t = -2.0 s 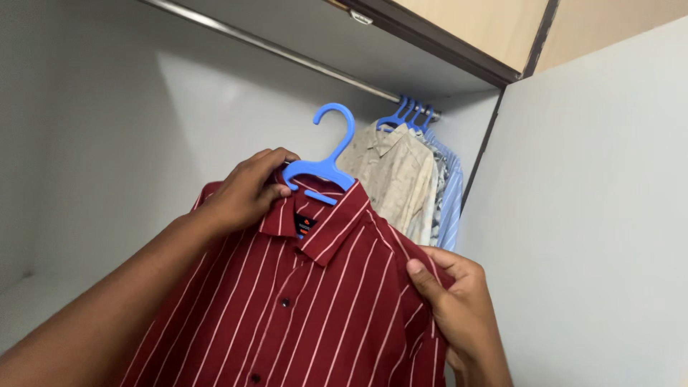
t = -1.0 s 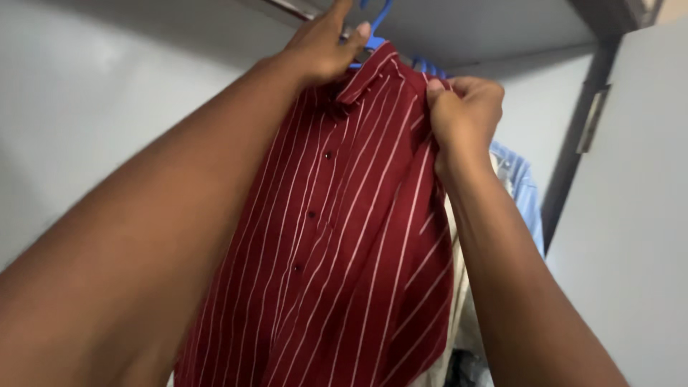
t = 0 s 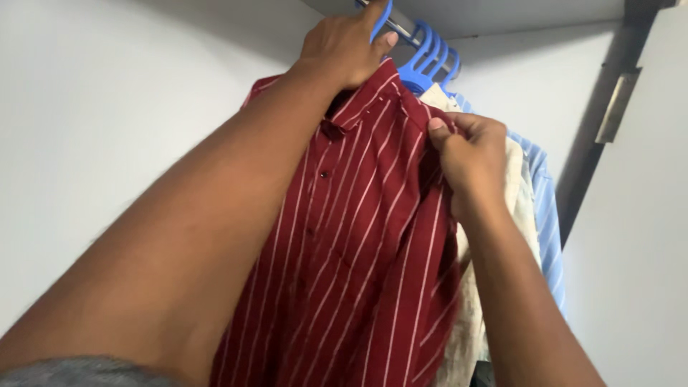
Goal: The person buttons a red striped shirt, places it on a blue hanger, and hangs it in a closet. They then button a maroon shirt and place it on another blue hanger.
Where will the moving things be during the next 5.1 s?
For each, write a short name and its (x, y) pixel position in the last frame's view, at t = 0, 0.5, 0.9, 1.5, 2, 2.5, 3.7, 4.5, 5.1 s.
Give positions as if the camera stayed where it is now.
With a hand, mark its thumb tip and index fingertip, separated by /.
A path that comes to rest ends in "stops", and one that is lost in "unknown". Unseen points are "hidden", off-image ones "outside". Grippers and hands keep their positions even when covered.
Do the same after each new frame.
red striped shirt: (349, 242) (334, 226) (334, 229) (362, 207) (355, 210) (363, 162) hidden hidden hidden
blue plastic hanger: (376, 34) (348, 31) (359, 12) outside outside outside hidden hidden hidden
left hand: (393, 36)/outside (333, 59)/(309, 16) (347, 71)/outside (377, 99)/outside (389, 108)/(371, 10) (552, 200)/(524, 130) (569, 184)/(552, 158) (572, 173)/(545, 157) (582, 174)/(570, 160)
right hand: (434, 120)/(430, 119) (470, 120)/(463, 125) (471, 135)/(506, 112) (498, 109)/(528, 80) (523, 107)/(570, 80) (613, 204)/(662, 186) (596, 207)/(629, 207) (608, 192)/(665, 203) (629, 189)/outside

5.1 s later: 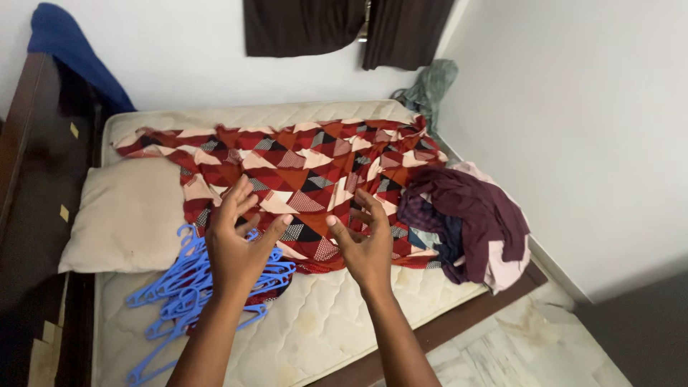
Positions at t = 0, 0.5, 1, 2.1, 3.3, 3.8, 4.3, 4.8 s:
maroon shirt: (478, 215) (478, 215) (478, 215) (478, 215) (478, 215) (487, 201) (456, 261) (427, 309)
left hand: (287, 219)/(243, 177) (317, 219)/(279, 180) (351, 255)/(315, 225) (362, 340)/(326, 324) (329, 330)/(305, 321) (329, 329)/(308, 321) (335, 334)/(319, 322) (363, 337)/(354, 328)
right hand: (328, 219)/(358, 191) (347, 233)/(377, 209) (372, 256)/(392, 232) (394, 327)/(405, 302) (452, 230)/(460, 220) (479, 224)/(485, 219) (391, 291)/(384, 292) (368, 379)/(360, 377)

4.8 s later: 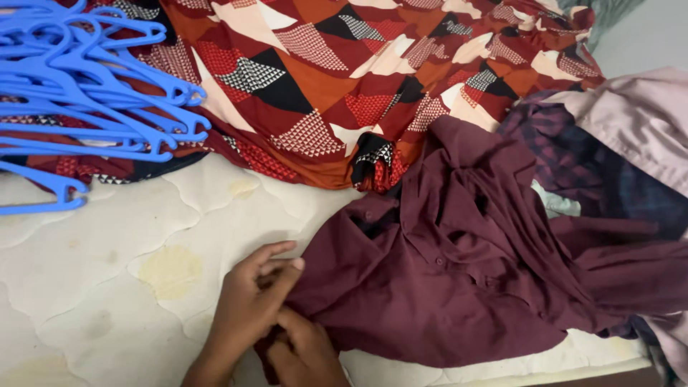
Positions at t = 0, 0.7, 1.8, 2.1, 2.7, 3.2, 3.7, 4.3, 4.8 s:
maroon shirt: (451, 263) (397, 273) (304, 294) (288, 301) (286, 353) (281, 306) (301, 304) (228, 321) (221, 333)
left hand: (298, 266)/(292, 245) (197, 283)/(206, 289) (136, 276)/(81, 238) (91, 271)/(92, 273) (91, 359)/(115, 339) (112, 251)/(92, 236) (138, 344)/(136, 339) (21, 254)/outside (42, 264)/(39, 284)
right hand: (273, 348)/(261, 337) (352, 277)/(386, 244) (365, 268)/(370, 263) (366, 260)/(416, 206) (434, 320)/(435, 271) (394, 259)/(396, 231) (380, 280)/(435, 232) (433, 287)/(430, 263) (401, 256)/(403, 235)

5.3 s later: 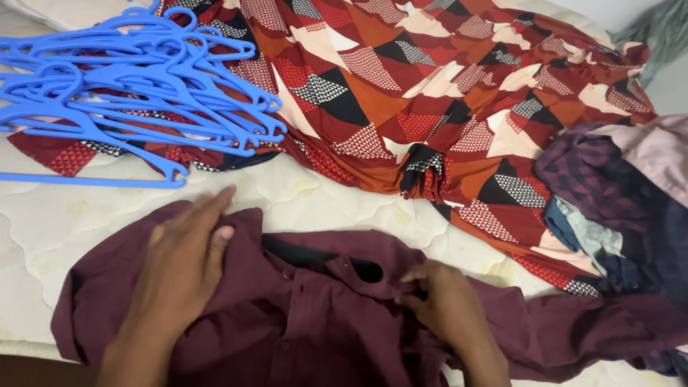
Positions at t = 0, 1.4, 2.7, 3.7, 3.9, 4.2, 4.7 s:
maroon shirt: (306, 317) (322, 289) (319, 303) (325, 299) (325, 302) (321, 307) (303, 303)
left hand: (228, 230)/(230, 190) (279, 312)/(250, 294) (286, 250)/(280, 255) (306, 264)/(296, 272) (303, 286)/(281, 262) (317, 288)/(302, 282) (297, 291)/(283, 287)
right hand: (405, 295)/(404, 273) (360, 347)/(367, 301) (390, 264)/(392, 256) (372, 271)/(372, 266) (375, 262)/(381, 256) (328, 297)/(329, 301) (318, 303)/(342, 307)

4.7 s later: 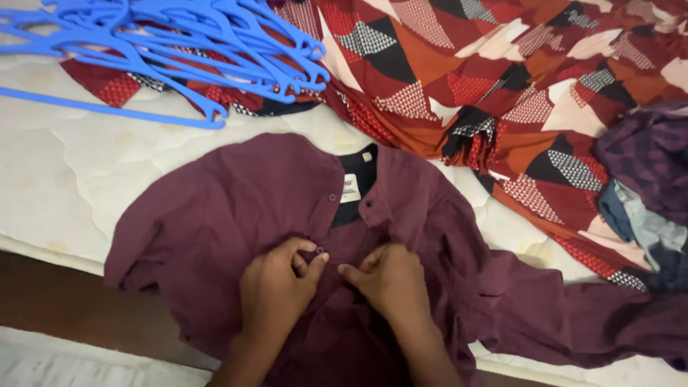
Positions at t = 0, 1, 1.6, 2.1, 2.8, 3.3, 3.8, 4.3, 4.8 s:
maroon shirt: (328, 269) (324, 278) (326, 279) (324, 281) (320, 281) (321, 282) (325, 272) (332, 266) (325, 276)
left hand: (323, 257)/(309, 252) (338, 268)/(336, 271) (336, 269)/(340, 274) (337, 268)/(340, 276) (336, 268)/(340, 274) (339, 265)/(338, 275) (330, 260)/(336, 257) (338, 268)/(341, 267) (263, 206)/(258, 188)
right hand: (343, 271)/(367, 277) (363, 274)/(361, 260) (354, 275)/(353, 264) (354, 275)/(354, 266) (347, 275)/(353, 267) (348, 274)/(357, 262) (352, 277)/(371, 259) (350, 274)/(367, 268) (365, 245)/(378, 230)

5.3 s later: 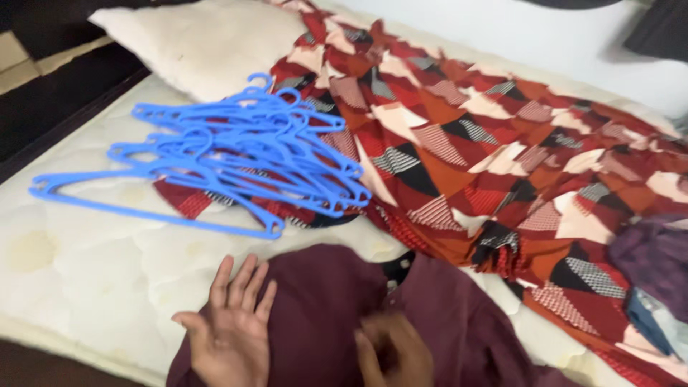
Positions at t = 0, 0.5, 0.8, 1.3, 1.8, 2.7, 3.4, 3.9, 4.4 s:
maroon shirt: (344, 328) (344, 328) (344, 328) (344, 328) (344, 328) (344, 328) (344, 328) (344, 328) (413, 380)
blue plastic hanger: (172, 177) (160, 179) (166, 181) (241, 264) (315, 301) (385, 324) (338, 288) (297, 273) (314, 278)
left hand: (178, 313)/(233, 260) (156, 323)/(217, 269) (161, 317)/(218, 271) (194, 295)/(226, 265) (248, 293)/(277, 261) (386, 375)/(354, 292) (314, 313)/(292, 269) (288, 306)/(261, 277) (309, 312)/(286, 282)
right hand: (361, 329)/(366, 324) (243, 229)/(256, 203) (250, 224)/(254, 212) (352, 296)/(341, 289) (411, 370)/(387, 377) (430, 369)/(412, 353) (455, 338)/(464, 316) (442, 351)/(451, 315) (471, 337)/(482, 327)

